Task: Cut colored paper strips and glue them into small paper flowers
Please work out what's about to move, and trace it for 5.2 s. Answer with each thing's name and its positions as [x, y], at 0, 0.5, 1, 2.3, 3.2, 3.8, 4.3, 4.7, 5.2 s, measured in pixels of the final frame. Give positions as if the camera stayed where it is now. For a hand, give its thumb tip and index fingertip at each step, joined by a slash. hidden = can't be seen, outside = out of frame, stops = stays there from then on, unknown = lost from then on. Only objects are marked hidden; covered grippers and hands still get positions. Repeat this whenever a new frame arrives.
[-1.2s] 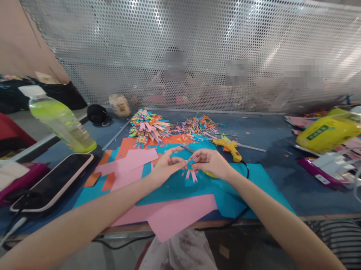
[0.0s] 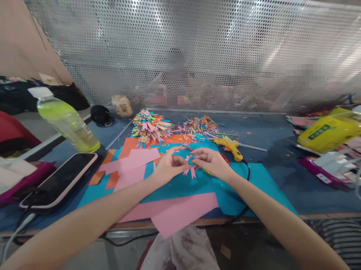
small pink paper strip: hidden hidden hidden [175, 152] [173, 150] [176, 150] [179, 149] [191, 158] [191, 155]
scissors with yellow and red handles: [207, 164] [207, 164] [207, 164] [207, 164] [207, 160] [207, 159] [211, 149] [202, 155] [203, 157]
left hand: [192, 166]/[186, 149] [189, 160]/[184, 148] [178, 148]/[178, 144] [170, 153]/[176, 146] [174, 147]/[173, 147] [175, 148]/[175, 148] [177, 150]/[176, 145] [190, 157]/[188, 157] [187, 157]/[186, 158]
right hand: [194, 162]/[191, 154] [197, 160]/[197, 152] [199, 160]/[197, 152] [198, 164]/[193, 158] [207, 156]/[204, 151] [216, 166]/[214, 158] [206, 153]/[215, 146] [194, 160]/[201, 150] [192, 162]/[201, 151]

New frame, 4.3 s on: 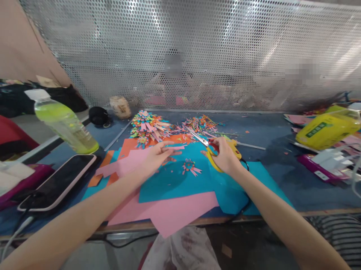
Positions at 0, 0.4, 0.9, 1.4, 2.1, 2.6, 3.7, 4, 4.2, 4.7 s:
small pink paper strip: [178, 149] [190, 158] [190, 155] [189, 152] [185, 155] [171, 144] [175, 153] [176, 153] [175, 152] [170, 150]
scissors with yellow and red handles: [210, 149] [201, 154] [201, 156] [201, 154] [194, 151] [196, 159] [195, 161] [196, 159] [198, 157] [200, 155]
left hand: [176, 149]/[174, 145] [189, 157]/[187, 157] [186, 156]/[185, 158] [185, 156]/[184, 157] [184, 156]/[184, 159] [172, 144]/[175, 152] [175, 147]/[174, 151] [175, 147]/[175, 149] [174, 148]/[174, 146] [170, 143]/[177, 145]
right hand: [205, 152]/[214, 145] [193, 159]/[200, 149] [191, 161]/[200, 150] [191, 157]/[202, 147] [183, 156]/[192, 146] [188, 162]/[195, 158] [187, 166]/[194, 161] [188, 163]/[196, 159] [191, 160]/[199, 156] [192, 158]/[200, 154]

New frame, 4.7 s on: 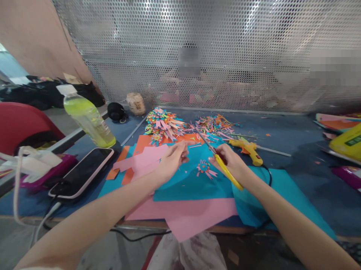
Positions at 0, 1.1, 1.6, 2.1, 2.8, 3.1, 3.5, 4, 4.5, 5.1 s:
small pink paper strip: [187, 151] [192, 149] [194, 147] [195, 149] [196, 150] [196, 150] [196, 150] [195, 150] [190, 151] [195, 159]
left hand: [188, 143]/[194, 146] [189, 146]/[189, 140] [188, 146]/[185, 143] [188, 148]/[182, 140] [190, 149]/[181, 145] [190, 149]/[181, 145] [190, 149]/[181, 146] [189, 148]/[181, 144] [190, 151]/[183, 143] [195, 159]/[193, 151]
right hand: [209, 160]/[218, 156] [208, 163]/[215, 158] [208, 166]/[216, 161] [207, 168]/[215, 162] [207, 168]/[215, 163] [207, 167]/[216, 164] [207, 168]/[216, 164] [207, 165]/[216, 162] [219, 156]/[230, 152] [219, 163]/[224, 156]

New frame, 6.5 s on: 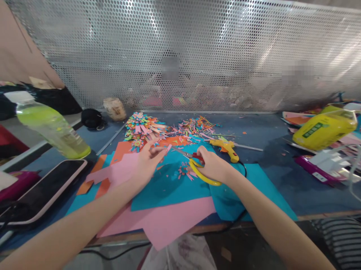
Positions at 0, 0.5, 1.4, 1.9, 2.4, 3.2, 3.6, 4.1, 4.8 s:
small pink paper strip: [169, 148] [168, 147] [168, 149] [169, 150] [167, 155] [173, 158] [173, 158] [174, 157] [171, 155]
scissors with yellow and red handles: [193, 160] [194, 159] [194, 161] [194, 161] [202, 158] [201, 161] stops
yellow hot glue gun: [226, 146] [226, 146] [226, 146] [226, 146] [226, 146] [224, 145] [226, 142] [228, 133] [196, 140]
left hand: [168, 150]/[160, 139] [165, 150]/[158, 139] [167, 150]/[160, 140] [167, 151]/[161, 140] [169, 152]/[167, 146] [173, 156]/[173, 156] [172, 155]/[172, 155] [172, 154]/[171, 155] [170, 152]/[167, 153]
right hand: [192, 166]/[198, 158] [191, 165]/[199, 158] [192, 166]/[198, 160] [191, 167]/[199, 161] [199, 159]/[208, 154] [217, 147]/[230, 146] [223, 146]/[234, 141] [224, 139]/[236, 133] [201, 151]/[201, 142]

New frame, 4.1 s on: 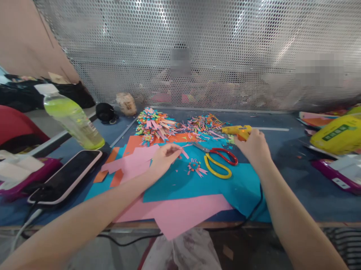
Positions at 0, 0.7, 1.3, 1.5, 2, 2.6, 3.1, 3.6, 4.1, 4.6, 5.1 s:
small pink and blue paper flower: [195, 167] [195, 167] [195, 167] [195, 167] [195, 167] [195, 167] [195, 167] [195, 167] [195, 165] [199, 155] [202, 153]
yellow hot glue gun: [241, 132] [208, 137] [208, 138] [208, 137] [208, 138] [209, 137] [226, 140] [230, 145] stops
right hand: [236, 137]/[249, 132] [212, 148]/[214, 140] [211, 148]/[212, 140] [212, 148]/[212, 140] [212, 148]/[212, 140] [213, 147]/[213, 141] [224, 144]/[232, 142] [195, 169]/[193, 157] [198, 169]/[192, 154] [199, 162]/[198, 148] [205, 153]/[207, 147]

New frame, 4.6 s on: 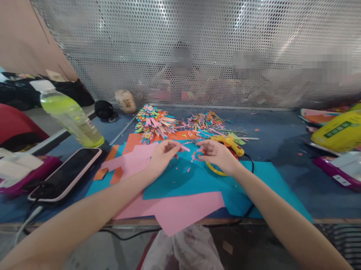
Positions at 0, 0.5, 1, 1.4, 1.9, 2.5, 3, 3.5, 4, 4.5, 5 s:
small pink and blue paper flower: [199, 152] [202, 150] [203, 148] [200, 152] [199, 159] stops
small pink paper strip: [185, 149] [187, 147] [190, 145] [190, 147] [190, 149] [197, 156] [197, 156] [196, 155] hidden hidden hidden
left hand: [181, 145]/[181, 147] [186, 146]/[182, 148] [187, 145]/[186, 143] [187, 147]/[186, 145] [188, 148]/[189, 146] [196, 156]/[198, 155] [197, 157]/[199, 156] [197, 158]/[200, 156] [200, 163]/[194, 154] [197, 162]/[193, 148] [195, 161]/[194, 149]
right hand: [199, 159]/[197, 146] [204, 150]/[206, 144] [206, 150]/[207, 145] [202, 152]/[203, 147] [199, 155]/[195, 152] [198, 159]/[202, 164] [198, 157]/[202, 164] [200, 154]/[203, 160] [199, 159]/[199, 161] [199, 158]/[203, 163] [200, 157]/[205, 163]

